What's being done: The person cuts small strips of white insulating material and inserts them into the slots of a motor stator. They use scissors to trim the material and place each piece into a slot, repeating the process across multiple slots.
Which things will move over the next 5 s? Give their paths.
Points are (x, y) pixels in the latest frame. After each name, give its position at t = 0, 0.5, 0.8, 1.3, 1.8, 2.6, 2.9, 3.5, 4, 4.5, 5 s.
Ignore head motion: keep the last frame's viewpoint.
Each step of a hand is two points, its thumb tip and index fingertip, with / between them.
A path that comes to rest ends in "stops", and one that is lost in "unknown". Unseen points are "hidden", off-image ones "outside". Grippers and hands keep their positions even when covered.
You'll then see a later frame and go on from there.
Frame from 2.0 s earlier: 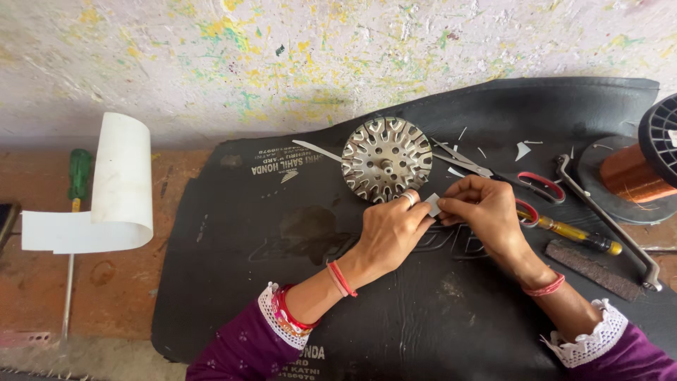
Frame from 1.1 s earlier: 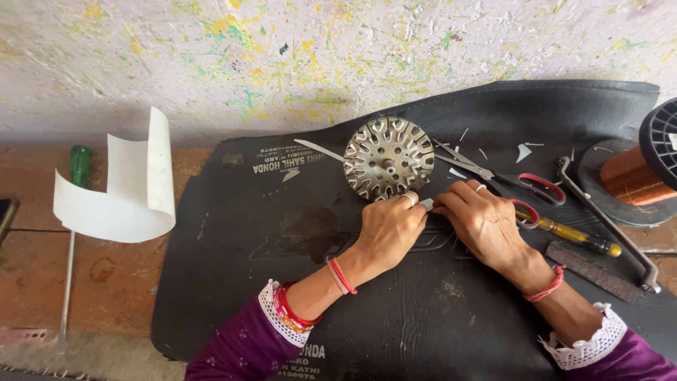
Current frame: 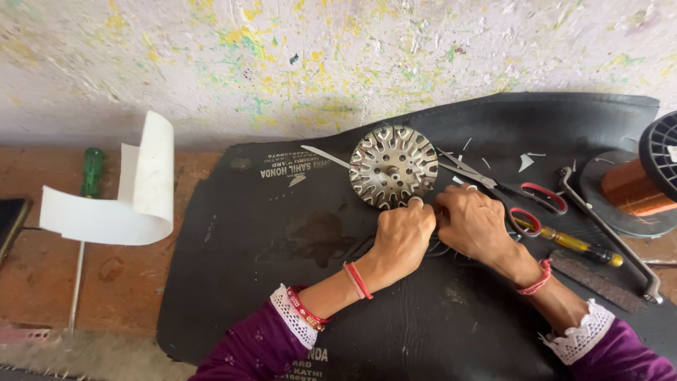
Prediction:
small white insulation paper piece: (433, 198) (440, 187) (432, 199) (436, 200) (436, 197) (435, 198) (435, 200) (430, 188) (418, 146) stops
left hand: (417, 228)/(418, 224) (431, 209)/(427, 180) (426, 205)/(431, 193) (429, 206)/(433, 189) (428, 207)/(431, 192) (430, 209)/(431, 200) (430, 207)/(431, 202) (422, 192)/(423, 187) (392, 107)/(391, 101) (418, 124)/(419, 132) (416, 134)/(410, 137)
right hand: (444, 215)/(442, 211) (456, 195)/(462, 188) (441, 204)/(450, 194) (440, 215)/(437, 191) (440, 209)/(437, 185) (445, 208)/(443, 201) (443, 209)/(442, 205) (439, 198)/(435, 191) (426, 143)/(428, 153) (427, 148)/(428, 152) (425, 150)/(429, 156)

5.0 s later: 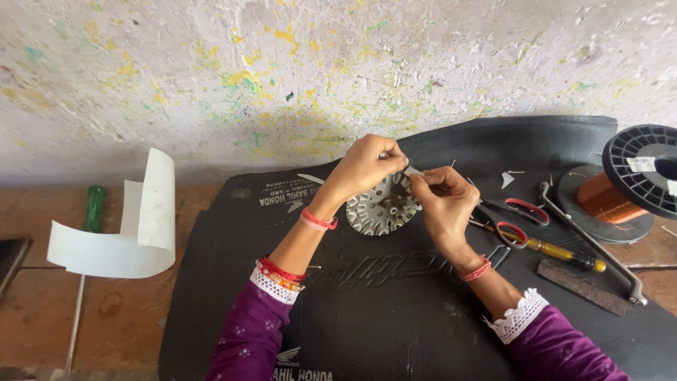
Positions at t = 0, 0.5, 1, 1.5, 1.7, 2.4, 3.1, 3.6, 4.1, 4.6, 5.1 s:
small white insulation paper piece: (413, 171) (404, 181) (404, 180) (404, 181) (402, 180) (405, 174) (416, 174) (417, 171) (420, 171) (416, 173) (410, 176)
left hand: (406, 162)/(401, 164) (401, 173)/(391, 174) (401, 173)/(389, 174) (400, 173)/(390, 174) (401, 169)/(393, 170) (391, 152)/(391, 154) (407, 183)/(413, 173) (410, 170)/(413, 167) (415, 175)/(415, 169) (408, 172)/(408, 168) (406, 169)/(407, 166)
right hand: (415, 176)/(420, 182) (402, 187)/(411, 198) (405, 189)/(412, 197) (404, 190)/(411, 196) (404, 187)/(411, 193) (403, 186)/(409, 180) (416, 182)/(420, 184) (420, 178)/(421, 174) (424, 175)/(422, 171) (421, 179)/(424, 173) (413, 185)/(415, 173)

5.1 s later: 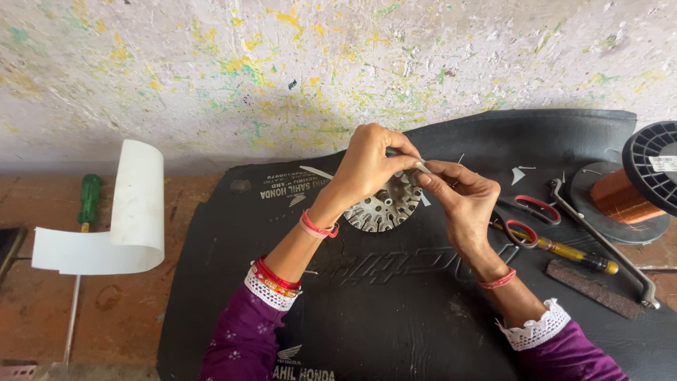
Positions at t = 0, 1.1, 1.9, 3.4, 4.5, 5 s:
left hand: (416, 161)/(418, 157) (407, 151)/(393, 174) (415, 156)/(392, 174) (427, 160)/(409, 176) (412, 162)/(419, 168) (411, 158)/(418, 165)
right hand: (423, 177)/(426, 165) (422, 179)/(423, 176) (428, 176)/(428, 178) (433, 175)/(435, 188) (416, 183)/(432, 171) (422, 179)/(424, 174)

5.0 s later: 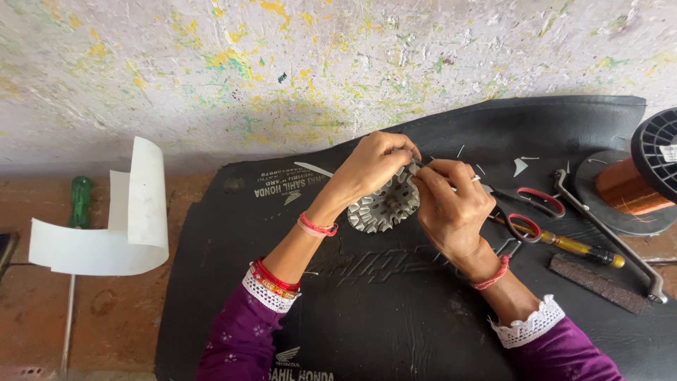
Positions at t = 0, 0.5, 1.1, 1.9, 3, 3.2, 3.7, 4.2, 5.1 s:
right hand: (418, 177)/(419, 172) (414, 178)/(422, 169) (416, 174)/(422, 169) (418, 173)/(420, 168) (415, 180)/(421, 160) (413, 182)/(428, 160) (411, 178)/(425, 167) (414, 176)/(424, 169) (421, 174)/(417, 167)

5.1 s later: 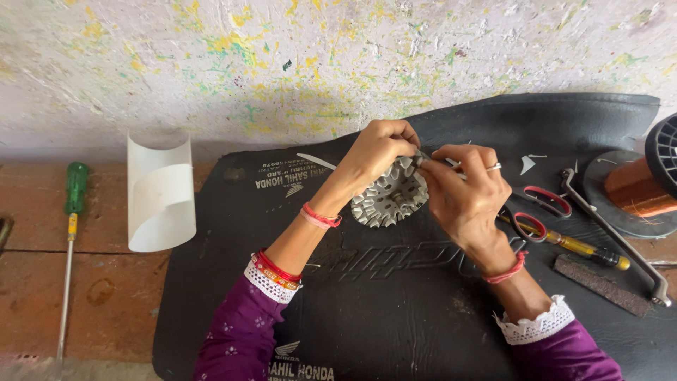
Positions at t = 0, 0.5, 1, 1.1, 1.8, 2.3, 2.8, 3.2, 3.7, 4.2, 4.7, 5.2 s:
small white insulation paper piece: (418, 160) (419, 160) (417, 157) (417, 156) (404, 162) (406, 172) (395, 164) (381, 149) (373, 148) stops
round slotted metal motor stator: (388, 189) (387, 190) (386, 191) (388, 191) (378, 186) (380, 192) (375, 193) (369, 186) stops
left hand: (412, 151)/(415, 153) (413, 149)/(412, 153) (412, 148)/(415, 151) (415, 149)/(416, 153) (398, 144)/(400, 148) (396, 159)/(403, 156) (384, 151)/(383, 152) (363, 139)/(367, 142) (368, 136)/(373, 141) (371, 141)/(375, 144) (373, 145)/(379, 147) (372, 144)/(364, 152)
right hand: (429, 168)/(425, 160) (420, 169)/(428, 162) (421, 165)/(427, 163) (422, 163)/(427, 162) (413, 177)/(418, 175) (419, 182)/(418, 179) (405, 172)/(404, 169) (393, 149)/(390, 148) (381, 149)/(386, 149) (390, 146)/(389, 145) (383, 158)/(388, 156) (372, 165)/(385, 151)

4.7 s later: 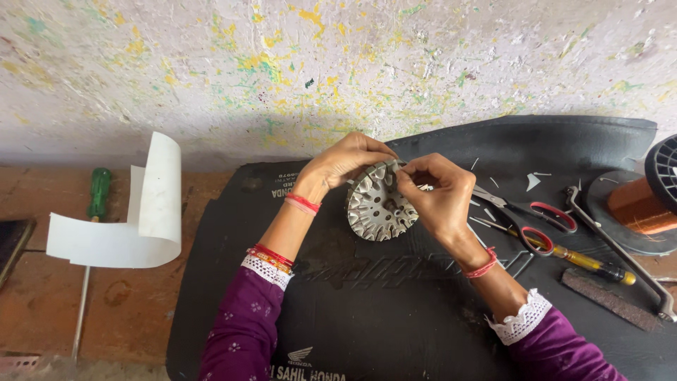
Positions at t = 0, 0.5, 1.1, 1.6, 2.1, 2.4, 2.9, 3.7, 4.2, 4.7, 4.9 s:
small white insulation paper piece: (399, 165) (395, 165) (400, 169) (423, 160) (453, 206) (451, 205) (445, 213) (426, 193) (427, 193) (433, 198) (435, 200)
scissors with red and black handles: (514, 208) (514, 208) (514, 208) (514, 208) (514, 208) (514, 208) (517, 209) (479, 212) (457, 230) (456, 234) (457, 237)
left hand: (390, 159)/(396, 161) (390, 158)/(381, 165) (385, 165)/(387, 162) (405, 141)/(406, 130) (453, 215)/(464, 199) (452, 210)/(455, 199) (446, 218)/(448, 208) (426, 196)/(428, 183) (428, 199)/(431, 187) (433, 203)/(434, 193) (434, 203)/(435, 194)
right hand: (401, 172)/(406, 169) (391, 178)/(404, 165) (399, 175)/(405, 173) (430, 164)/(435, 158) (467, 205)/(462, 200) (513, 203)/(515, 189) (531, 226)/(537, 208) (470, 241)/(475, 226) (445, 277)/(467, 245) (439, 285)/(473, 260) (439, 287)/(473, 265)

